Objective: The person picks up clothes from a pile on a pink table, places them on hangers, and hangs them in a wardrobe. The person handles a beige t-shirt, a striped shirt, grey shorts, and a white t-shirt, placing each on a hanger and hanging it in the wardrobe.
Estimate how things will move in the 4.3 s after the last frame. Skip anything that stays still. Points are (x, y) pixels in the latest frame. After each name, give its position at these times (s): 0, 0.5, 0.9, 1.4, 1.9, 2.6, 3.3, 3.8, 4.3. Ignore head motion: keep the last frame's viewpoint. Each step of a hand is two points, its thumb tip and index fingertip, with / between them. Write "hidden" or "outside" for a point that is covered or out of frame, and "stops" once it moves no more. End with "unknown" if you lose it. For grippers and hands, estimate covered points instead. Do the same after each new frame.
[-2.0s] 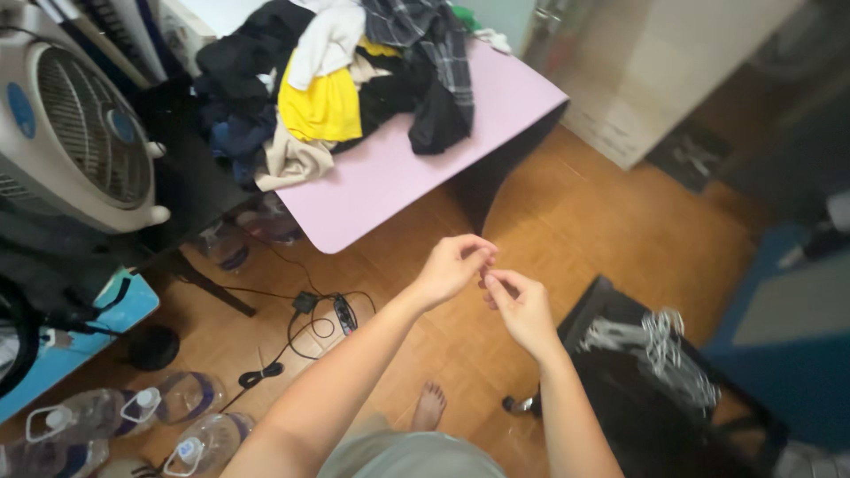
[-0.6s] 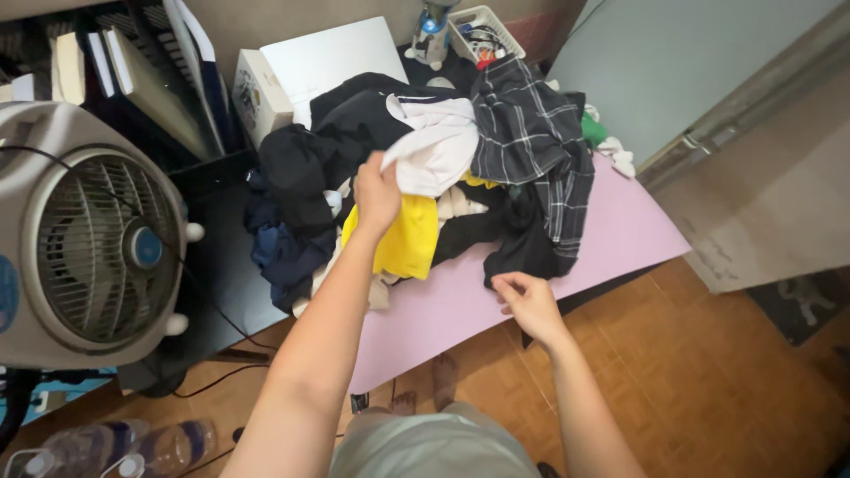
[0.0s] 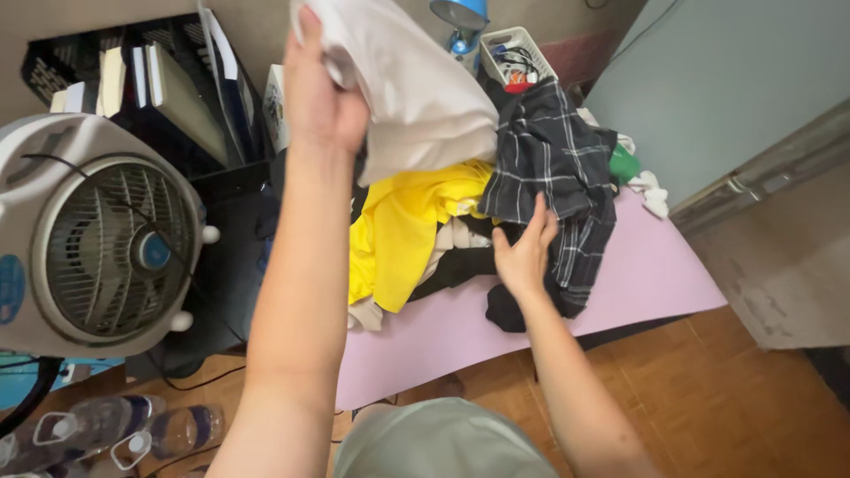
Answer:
white polo shirt with orange badge: (409, 90) (312, 102) (187, 162) (451, 341) outside outside outside outside outside
left hand: (307, 21)/(325, 6) outside/(38, 3) outside (393, 377)/(410, 372) (578, 365)/(597, 366) outside outside outside outside
right hand: (495, 233)/(539, 197) (488, 201)/(513, 166) (463, 136)/(465, 114) (638, 236)/(593, 223) outside outside outside outside outside

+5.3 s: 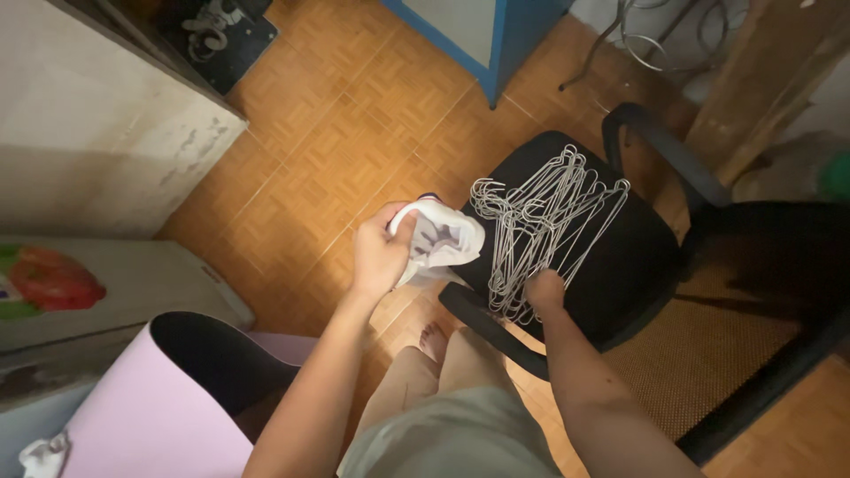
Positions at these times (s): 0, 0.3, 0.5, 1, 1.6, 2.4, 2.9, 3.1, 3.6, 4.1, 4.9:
white polo shirt with orange badge: (438, 240) (426, 249) (407, 253) (305, 310) (181, 411) (252, 393) (258, 396) (276, 440) outside outside hidden
metal wire hanger: (588, 236) (597, 239) (612, 237) (629, 164) (540, 192) (395, 176) (393, 225) (375, 243) (610, 343) outside hidden
left hand: (413, 212)/(414, 208) (401, 212)/(402, 206) (375, 199)/(375, 192) (221, 182)/(247, 170) outside/(71, 249) (5, 377)/(14, 338) (55, 330)/(53, 287) (188, 341)/(145, 245) outside unknown
right hand: (533, 276)/(535, 281) (557, 274)/(564, 265) (594, 260)/(615, 245) (596, 167)/(642, 143) (527, 165)/(455, 220) (314, 220)/(352, 234) (282, 292)/(323, 283) (234, 330)/(288, 317) outside unknown

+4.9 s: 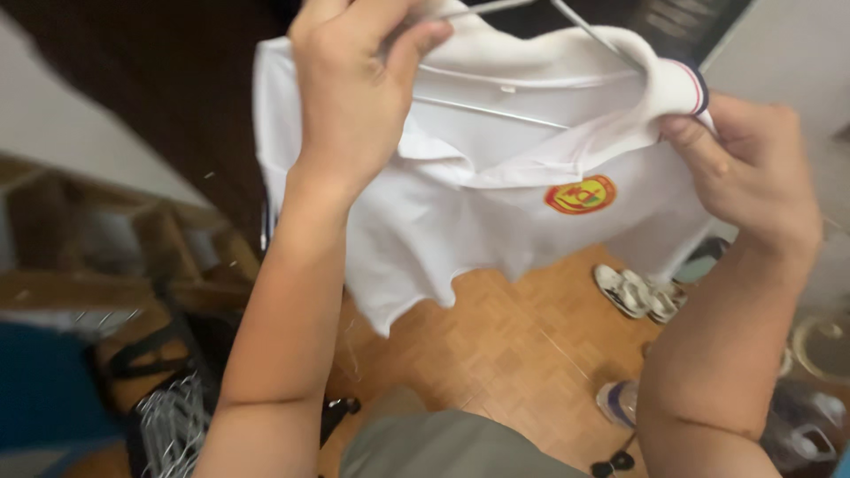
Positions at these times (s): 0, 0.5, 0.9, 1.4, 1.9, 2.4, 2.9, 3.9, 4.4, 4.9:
white polo shirt with orange badge: (511, 179) (542, 157) (529, 72) outside outside outside outside outside outside outside
metal wire hanger: (525, 53) (544, 59) outside outside outside outside hidden hidden hidden hidden
left hand: (442, 31)/outside (474, 53)/(477, 41) outside outside outside outside outside outside outside outside
right hand: (665, 121)/(659, 119) (621, 119)/(622, 120) (614, 58)/(611, 70) outside outside outside outside outside outside outside

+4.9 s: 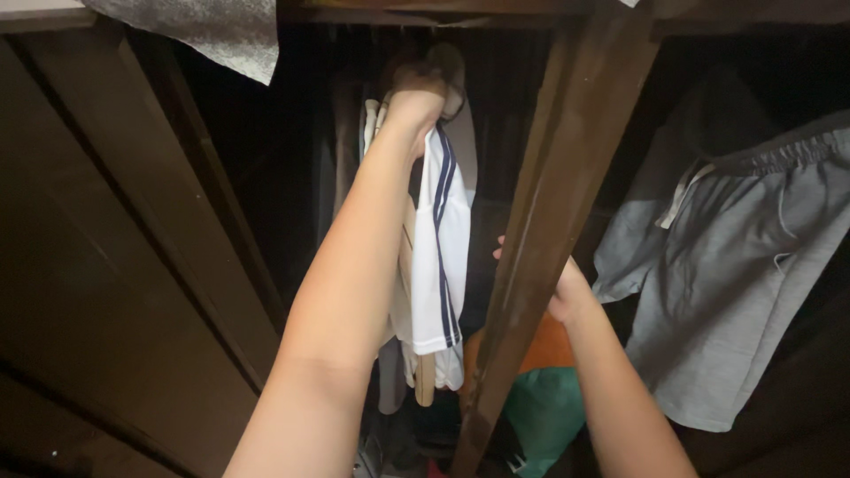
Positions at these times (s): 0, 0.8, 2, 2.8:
left hand: (439, 77)/(441, 68) (426, 246)/(415, 212) outside unknown
right hand: (528, 236)/(505, 239) (527, 329)/(513, 332) outside outside

